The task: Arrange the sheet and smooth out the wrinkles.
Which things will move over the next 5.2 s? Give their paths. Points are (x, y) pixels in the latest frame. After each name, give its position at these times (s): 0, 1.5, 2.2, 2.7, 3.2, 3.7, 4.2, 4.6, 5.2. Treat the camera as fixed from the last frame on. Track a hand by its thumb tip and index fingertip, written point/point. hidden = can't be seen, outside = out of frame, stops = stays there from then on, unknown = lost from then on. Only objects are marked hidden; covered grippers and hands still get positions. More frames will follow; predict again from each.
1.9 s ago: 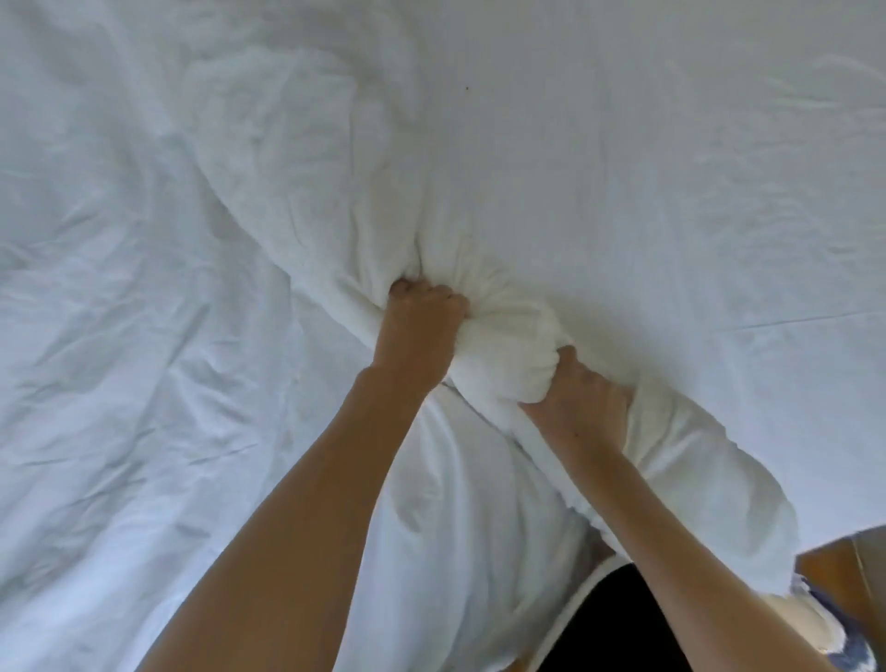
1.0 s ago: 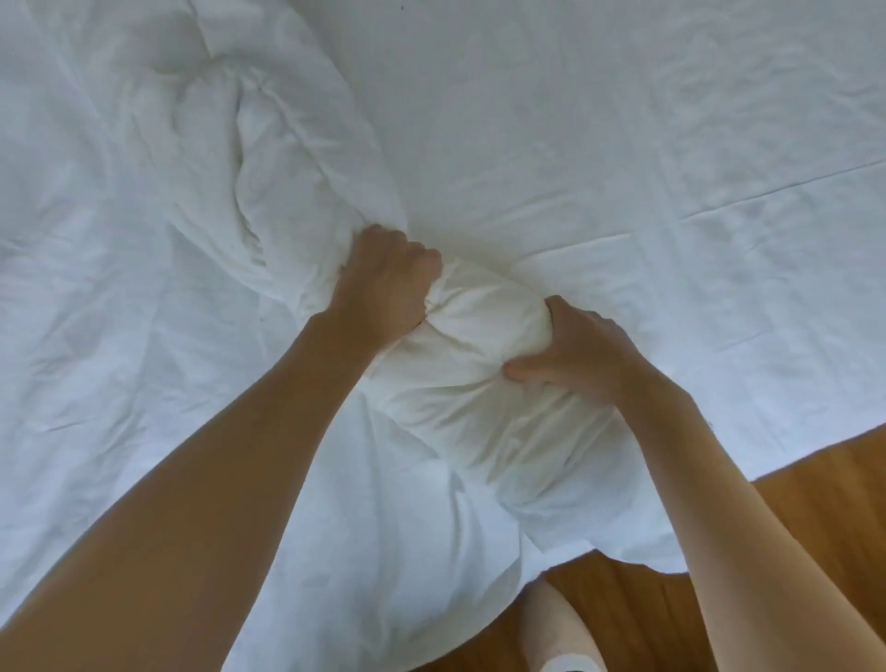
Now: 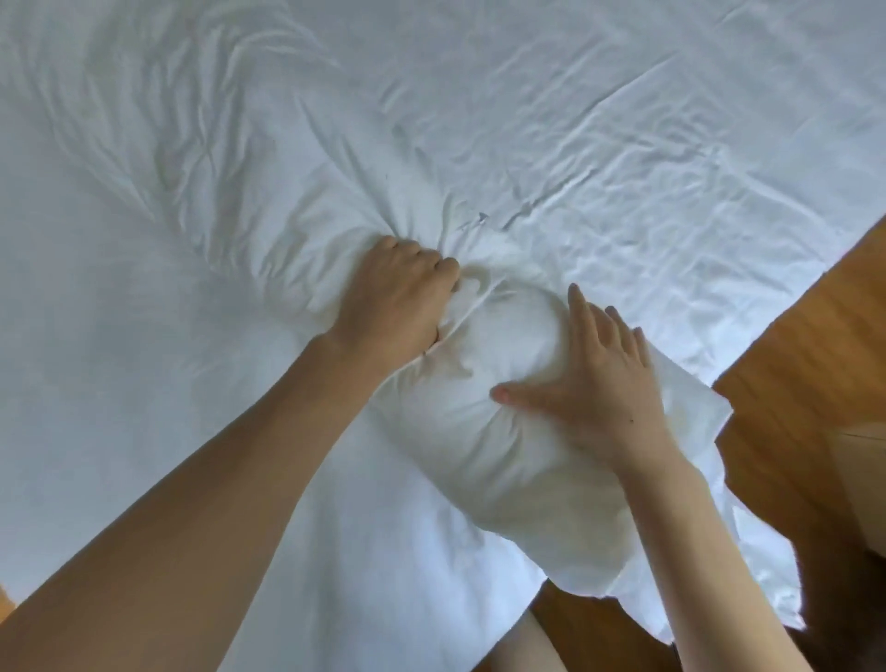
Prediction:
white quilted duvet: (353, 215) (391, 252) (406, 234) (383, 270) (397, 262) (416, 248) (440, 245) (444, 264) (446, 284)
left hand: (430, 292)/(428, 302) (550, 591)/(562, 583) (430, 317)/(382, 308) (362, 339)/(301, 334) (325, 218)/(320, 212) (328, 240)/(342, 256) (538, 417)/(530, 411) (486, 425)/(445, 410) (445, 253)/(447, 222)
right hand: (489, 389)/(570, 293) (541, 448)/(617, 361) (621, 531)/(637, 475) (551, 561)/(573, 507) (490, 372)/(538, 349) (557, 360)/(625, 303) (534, 490)/(600, 390) (580, 506)/(564, 432) (529, 387)/(586, 348)

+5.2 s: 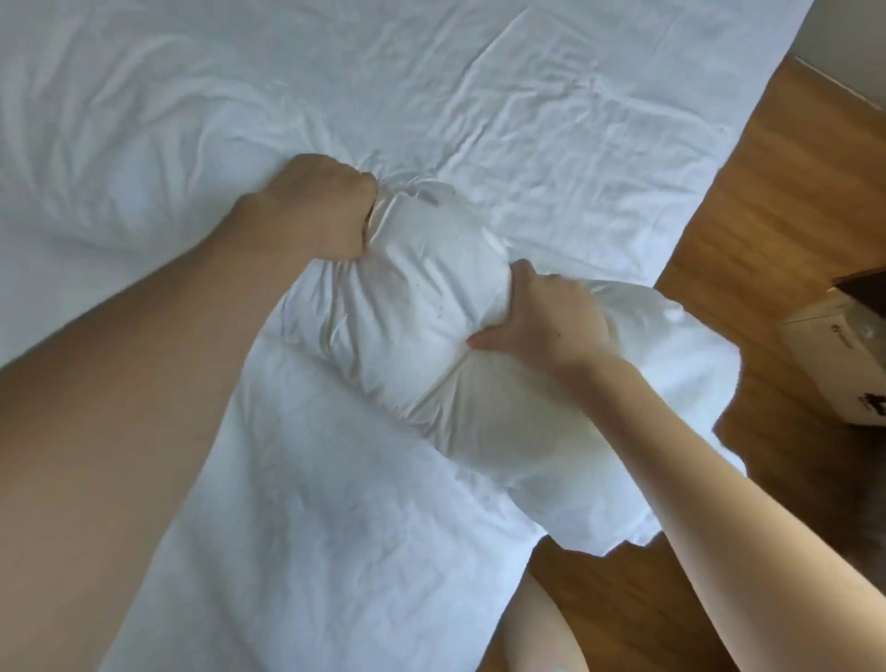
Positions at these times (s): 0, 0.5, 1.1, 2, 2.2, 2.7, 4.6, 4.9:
white quilted duvet: (374, 263) (193, 395) (278, 372) (27, 508) outside outside outside outside
left hand: (357, 226)/(351, 195) (138, 511)/(141, 494) (198, 317)/(145, 306) outside outside outside outside outside
right hand: (470, 331)/(515, 281) (362, 587)/(355, 580) (283, 553)/(369, 496) outside outside outside outside outside

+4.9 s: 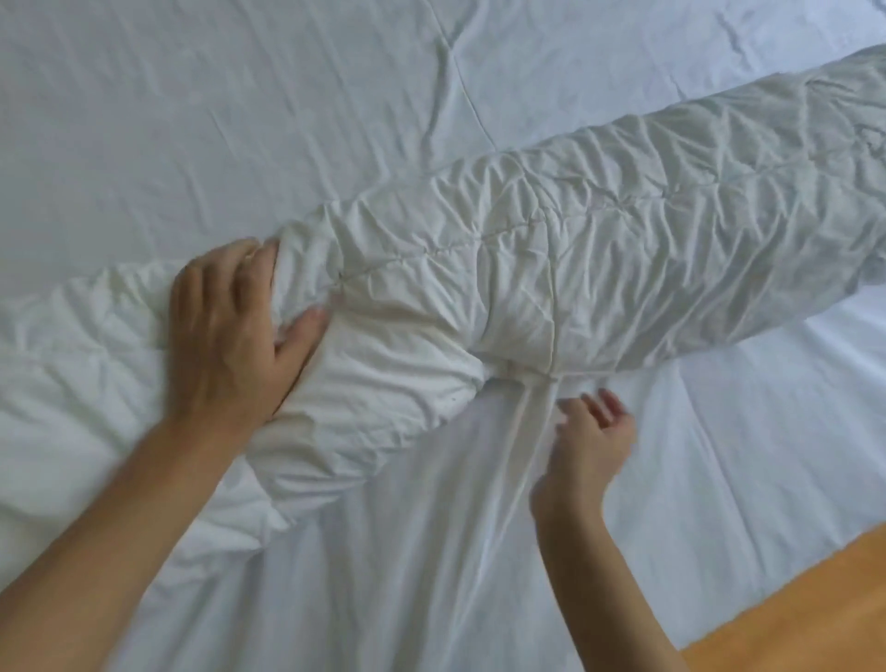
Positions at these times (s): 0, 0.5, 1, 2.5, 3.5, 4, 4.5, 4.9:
white quilted duvet: (519, 263) (437, 297) (468, 517) outside (733, 406) (803, 444) (878, 359) outside
left hand: (322, 297)/(264, 250) (72, 438)/(35, 374) outside outside (790, 364)/(684, 345) (774, 448)/(712, 422) outside outside
right hand: (560, 403)/(580, 380) (444, 276)/(480, 203) (607, 485)/(613, 474) outside outside/(880, 279) outside outside outside

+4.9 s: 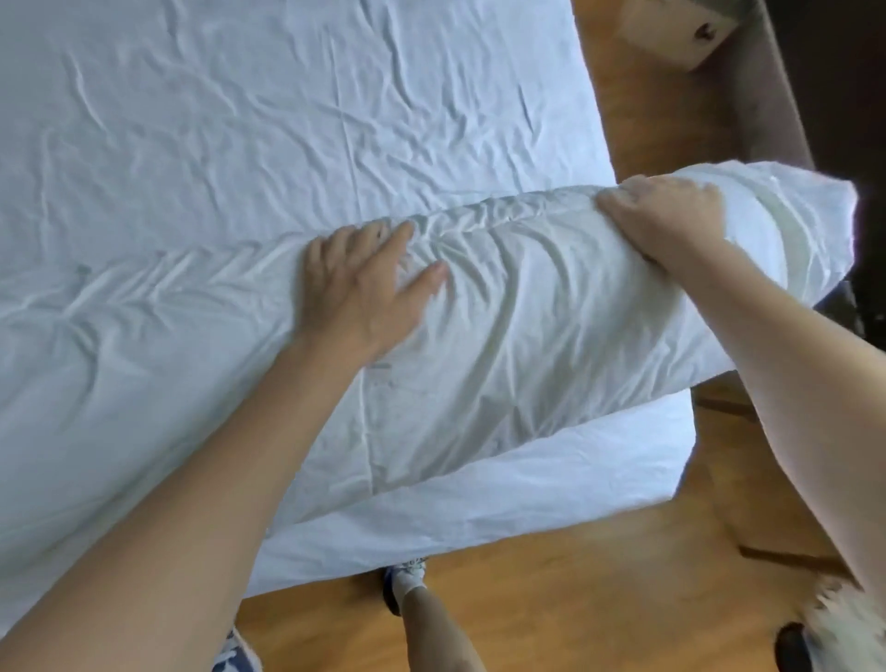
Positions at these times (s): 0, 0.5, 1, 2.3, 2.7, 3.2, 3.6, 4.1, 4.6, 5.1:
white quilted duvet: (332, 381) (295, 427) (181, 337) (181, 337) (181, 337) hidden hidden hidden outside hidden
left hand: (440, 266)/(404, 225) (493, 399)/(477, 330) outside unknown
right hand: (612, 191)/(624, 204) (639, 374)/(645, 363) (337, 441)/(381, 375) unknown

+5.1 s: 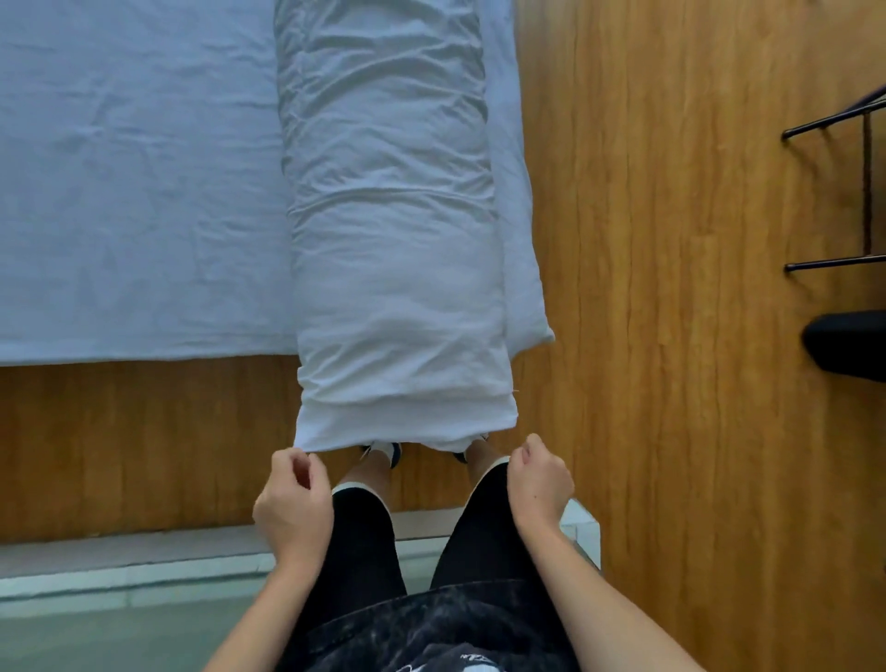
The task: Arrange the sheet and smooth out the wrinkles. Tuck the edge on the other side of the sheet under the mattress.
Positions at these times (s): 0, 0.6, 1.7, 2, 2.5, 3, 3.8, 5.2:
white quilted duvet: (395, 180) (402, 144) (444, 130) (442, 132) (438, 159) (443, 158) (384, 148) (377, 114)
white duvet cover sheet: (515, 201) (525, 168) (523, 170) (554, 138) (555, 160) (554, 178) (509, 239) (501, 179)
left hand: (309, 460)/(309, 471) (399, 137)/(370, 99) (495, 197)/(500, 164) (494, 196)/(501, 162) (497, 195)/(502, 160) (486, 256)/(482, 216) (461, 316)/(458, 264) (446, 287)/(506, 266)
right hand: (531, 455)/(528, 469) (548, 281)/(551, 269) (559, 228)/(550, 237) (604, 215)/(591, 221) (533, 271)/(556, 286) (531, 290)/(533, 285) (454, 405)/(491, 357) (415, 400)/(414, 359)

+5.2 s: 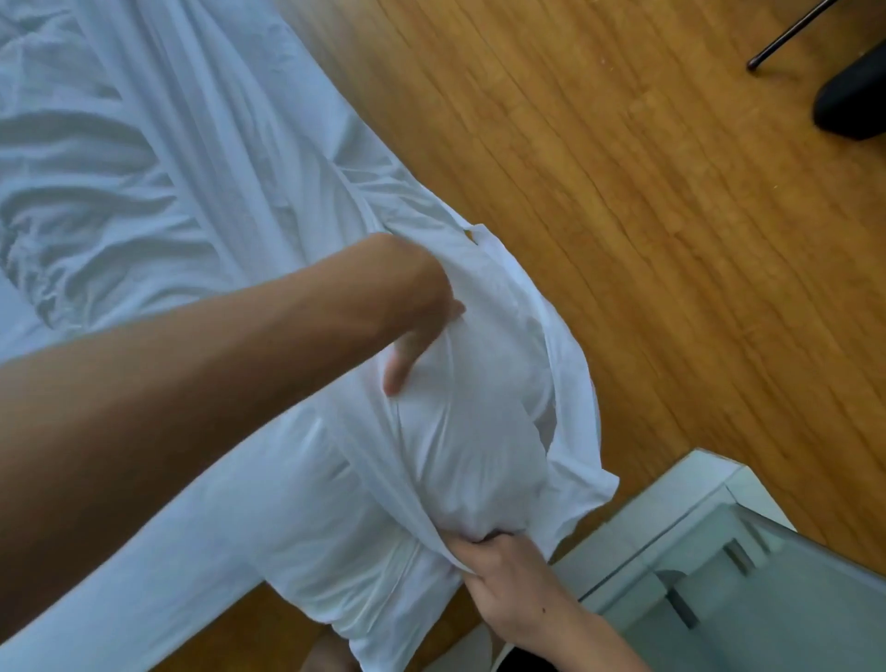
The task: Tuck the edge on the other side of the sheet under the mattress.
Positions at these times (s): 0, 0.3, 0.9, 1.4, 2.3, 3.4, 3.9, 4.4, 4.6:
white quilted duvet: (138, 249) (171, 233) (203, 264) (194, 278) hidden hidden hidden hidden hidden
white duvet cover sheet: (360, 215) (390, 228) (394, 232) (369, 239) (264, 268) (229, 287) (112, 316) (135, 330) (153, 329)
left hand: (395, 392)/(455, 301) (405, 386)/(419, 319) (420, 357)/(423, 307) (418, 359)/(421, 310) (222, 430)/(231, 439) (403, 358)/(343, 367) (141, 485)/(140, 534) (343, 423)/(285, 417) (312, 397)/(256, 443)
right hand: (455, 556)/(413, 527) (526, 538)/(516, 513) (573, 384)/(569, 409) (546, 387)/(537, 387) (469, 322)/(461, 286) (401, 346)/(388, 328) unknown

